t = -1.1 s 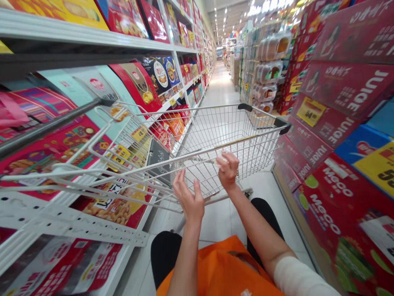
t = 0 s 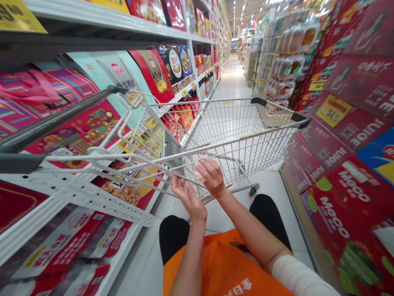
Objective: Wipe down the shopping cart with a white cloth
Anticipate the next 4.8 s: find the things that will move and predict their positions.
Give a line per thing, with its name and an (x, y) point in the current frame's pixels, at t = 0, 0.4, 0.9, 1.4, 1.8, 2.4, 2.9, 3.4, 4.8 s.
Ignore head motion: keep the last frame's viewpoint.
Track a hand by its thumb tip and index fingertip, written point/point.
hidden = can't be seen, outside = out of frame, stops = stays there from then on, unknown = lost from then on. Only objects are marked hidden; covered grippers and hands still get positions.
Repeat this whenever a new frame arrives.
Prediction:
white cloth: (199, 171) (194, 175) (195, 177) (192, 193) (186, 195) (182, 184) (196, 170) (205, 169) (237, 163)
left hand: (186, 187)/(175, 175) (185, 194)/(177, 179) (157, 197)/(151, 184) (161, 204)/(156, 187) (161, 210)/(161, 191) (155, 212)/(157, 193) (182, 187)/(174, 177) (201, 181)/(195, 170) (239, 144)/(234, 137)
right hand: (207, 174)/(203, 164) (201, 178)/(198, 166) (193, 186)/(189, 172) (191, 198)/(186, 189) (185, 199)/(176, 197) (181, 199)/(173, 199) (196, 184)/(190, 179) (207, 181)/(201, 179) (237, 167)/(231, 166)

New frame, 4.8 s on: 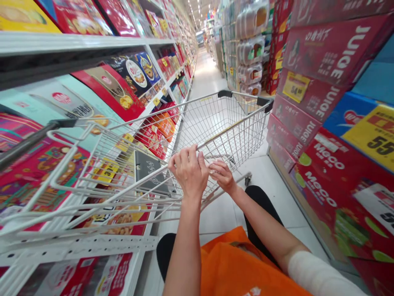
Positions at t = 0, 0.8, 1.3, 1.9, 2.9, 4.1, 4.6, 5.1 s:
white cloth: (212, 169) (226, 150) (230, 148) (241, 147) (256, 127) (270, 115) (264, 125) (260, 134)
left hand: (201, 153)/(197, 145) (223, 140)/(218, 134) (226, 136)/(221, 128) (223, 135)/(216, 129) stops
right hand: (213, 173)/(207, 174) (225, 156)/(218, 155) (230, 151)/(225, 151) (243, 147)/(236, 144) (256, 135)/(250, 132) (269, 121)/(266, 116) (265, 130)/(262, 122) (260, 137)/(257, 129)

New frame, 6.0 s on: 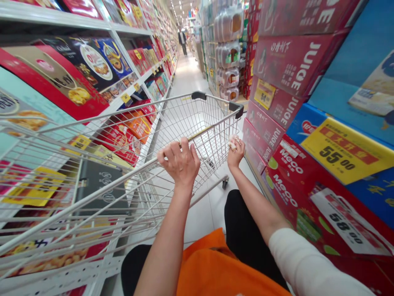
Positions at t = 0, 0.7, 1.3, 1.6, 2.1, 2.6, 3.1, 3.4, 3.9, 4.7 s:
white cloth: (233, 144) (219, 158) (225, 154) (214, 164) (213, 168) (206, 173) (200, 177) (213, 167) (207, 171) (185, 195)
left hand: (191, 147)/(186, 139) (190, 150)/(186, 141) (190, 170)/(180, 152) (169, 202)/(152, 197) (169, 207)/(159, 200) (171, 206)/(162, 200) (170, 207)/(162, 200) (171, 208)/(162, 200) (173, 208)/(162, 199) (171, 220)/(168, 203)
right hand: (232, 148)/(230, 141) (222, 157)/(219, 153) (225, 157)/(222, 153) (217, 164)/(213, 161) (216, 164)/(213, 164) (208, 173)/(205, 172) (202, 179)/(199, 178) (212, 169)/(208, 168) (208, 174)/(204, 171) (187, 195)/(184, 193)

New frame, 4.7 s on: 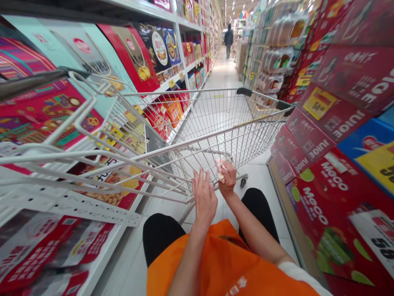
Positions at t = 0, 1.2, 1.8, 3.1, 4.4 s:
white cloth: (220, 171) (221, 170) (208, 180) (197, 185) (168, 204)
left hand: (209, 186)/(208, 172) (186, 188)/(164, 184) (177, 197)/(167, 183) (171, 208)/(160, 199) (147, 212)/(169, 195)
right hand: (223, 171)/(220, 170) (222, 172)/(218, 167) (209, 180)/(205, 176) (197, 193)/(192, 185) (165, 207)/(160, 206)

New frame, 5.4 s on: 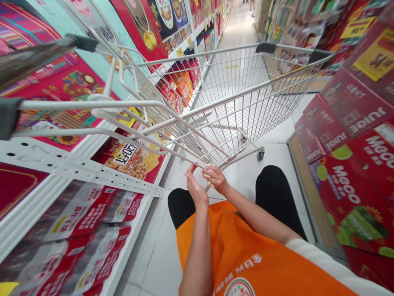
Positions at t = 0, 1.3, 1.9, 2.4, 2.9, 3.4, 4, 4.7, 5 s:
white cloth: (207, 174) (211, 162) (226, 162) (230, 159) (233, 159) (236, 154) (244, 145) (250, 151) (255, 141)
left hand: (187, 175)/(194, 166) (208, 165)/(210, 150) (208, 169)/(209, 157) (232, 152)/(228, 141) (227, 152)/(227, 144) (226, 154)/(224, 147) (241, 149)/(235, 140) (235, 152)/(232, 144) (234, 152)/(231, 144)
right hand: (205, 179)/(202, 178) (212, 166)/(210, 166) (222, 165)/(219, 163) (227, 161)/(224, 161) (231, 160)/(228, 157) (235, 158)/(232, 156) (242, 151)/(240, 148) (247, 154)/(244, 151) (253, 146)/(250, 143)

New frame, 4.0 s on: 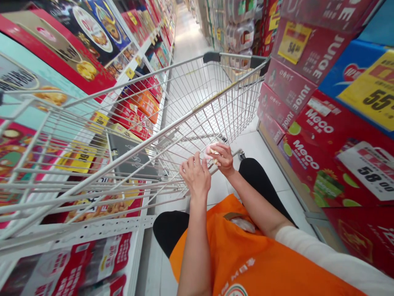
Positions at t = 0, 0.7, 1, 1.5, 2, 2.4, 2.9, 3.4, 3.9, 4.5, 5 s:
white cloth: (211, 153) (218, 157) (220, 146) (222, 146) (229, 142) (229, 138) (235, 133) (237, 133) (241, 130) (247, 127) (249, 123)
left hand: (204, 161)/(199, 152) (200, 165)/(197, 157) (199, 166)/(196, 158) (198, 166)/(195, 158) (197, 166)/(194, 158) stops
right hand: (211, 159)/(207, 157) (216, 161)/(212, 159) (219, 152)/(216, 150) (220, 150)/(217, 149) (227, 143)/(224, 143) (226, 139)/(225, 140) (233, 132)/(231, 133) (234, 132)/(234, 135) (239, 128)/(238, 130) (245, 124)/(243, 126) (248, 120)/(245, 123)

